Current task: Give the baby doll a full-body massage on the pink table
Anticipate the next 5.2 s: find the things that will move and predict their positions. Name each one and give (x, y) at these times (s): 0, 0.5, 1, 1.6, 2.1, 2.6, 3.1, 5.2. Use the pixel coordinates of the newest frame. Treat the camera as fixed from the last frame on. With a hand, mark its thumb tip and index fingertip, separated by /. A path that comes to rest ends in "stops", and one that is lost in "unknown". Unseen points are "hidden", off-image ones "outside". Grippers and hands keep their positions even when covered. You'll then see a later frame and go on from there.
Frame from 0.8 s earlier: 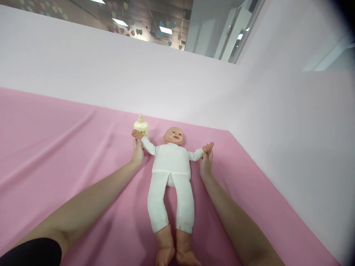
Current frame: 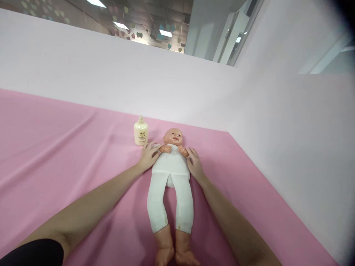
left hand: (160, 152)/(163, 145) (144, 142)/(141, 137) (148, 143)/(144, 137) (160, 152)/(162, 144) (140, 142)/(139, 139) (157, 147)/(157, 138) (158, 150)/(158, 142) (145, 143)/(144, 140)
right hand: (188, 157)/(186, 148) (201, 152)/(206, 144) (197, 152)/(205, 144) (188, 157)/(188, 147) (203, 153)/(210, 148) (191, 154)/(195, 143) (189, 155)/(193, 145) (200, 155)/(208, 145)

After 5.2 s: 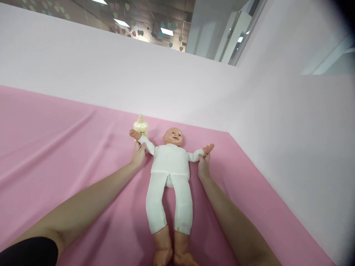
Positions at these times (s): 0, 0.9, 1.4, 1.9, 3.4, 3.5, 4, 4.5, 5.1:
left hand: (145, 142)/(144, 139) (152, 145)/(150, 138) (142, 143)/(141, 141) (160, 152)/(164, 145) (145, 142)/(144, 139) (146, 142)/(145, 139) (159, 152)/(162, 146) (152, 145)/(150, 135) (156, 150)/(154, 139)
right hand: (200, 155)/(209, 145) (195, 154)/(202, 144) (201, 155)/(210, 148) (188, 159)/(185, 149) (200, 155)/(210, 146) (199, 155)/(209, 145) (190, 159)/(186, 148) (194, 153)/(202, 143) (192, 155)/(196, 146)

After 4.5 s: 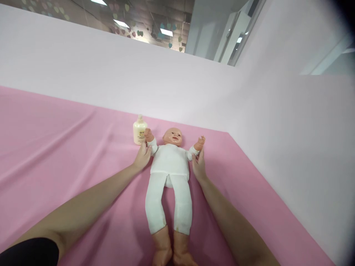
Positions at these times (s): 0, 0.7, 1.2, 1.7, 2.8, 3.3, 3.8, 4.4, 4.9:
left hand: (151, 145)/(150, 136) (156, 150)/(153, 139) (156, 151)/(155, 142) (157, 151)/(154, 138) (155, 149)/(152, 141) (153, 148)/(152, 141) (155, 150)/(155, 143) (155, 151)/(153, 139) (156, 154)/(158, 150)
right hand: (194, 153)/(201, 143) (191, 155)/(196, 146) (190, 155)/(191, 147) unknown

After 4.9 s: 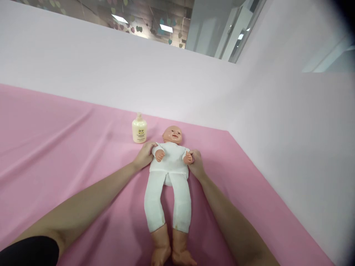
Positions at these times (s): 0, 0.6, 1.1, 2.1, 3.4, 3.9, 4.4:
left hand: (155, 152)/(157, 148) (153, 147)/(152, 142) (153, 148)/(156, 142) (158, 155)/(157, 140) (155, 148)/(157, 140) (155, 148)/(156, 141) (156, 149)/(151, 137)
right hand: (187, 158)/(188, 157) (192, 153)/(196, 147) (190, 154)/(192, 145) (189, 157)/(198, 146) unknown

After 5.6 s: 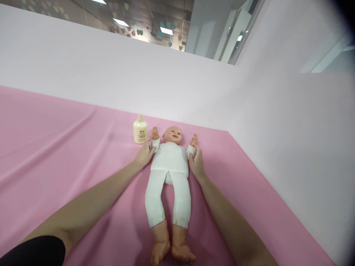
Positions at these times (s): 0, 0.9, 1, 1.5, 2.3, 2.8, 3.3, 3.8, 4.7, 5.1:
left hand: (156, 147)/(153, 136) (156, 149)/(151, 134) (157, 149)/(149, 133) (162, 155)/(163, 144) (154, 148)/(152, 135) (155, 150)/(155, 140) (156, 149)/(154, 141) (159, 151)/(152, 135) (154, 147)/(150, 134) (153, 149)/(158, 141)
right hand: (191, 154)/(194, 144) (189, 154)/(200, 143) (189, 155)/(202, 143) (185, 160)/(188, 153) (191, 153)/(193, 146) (192, 154)/(193, 147) (190, 154)/(191, 147) (188, 155)/(199, 144) (191, 153)/(197, 141) (190, 152)/(197, 141)

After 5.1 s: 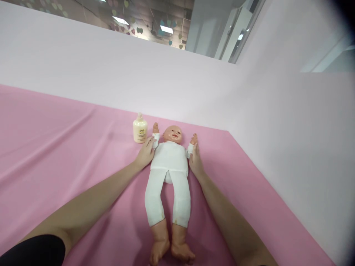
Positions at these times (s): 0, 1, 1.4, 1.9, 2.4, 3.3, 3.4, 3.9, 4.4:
left hand: (152, 149)/(158, 141) (156, 149)/(149, 134) (159, 150)/(158, 144) (160, 152)/(159, 142) (160, 141)/(160, 129) unknown
right hand: (190, 151)/(197, 140) (188, 154)/(199, 142) (186, 157)/(188, 149) (185, 157)/(188, 145) (187, 144)/(188, 139) (194, 158)/(196, 147) (199, 155)/(208, 144) (207, 161)/(212, 158) unknown

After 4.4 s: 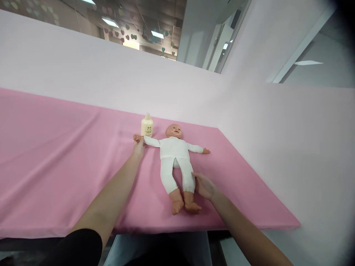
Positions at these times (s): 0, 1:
left hand: (143, 137)/(141, 135) (168, 151)/(170, 144)

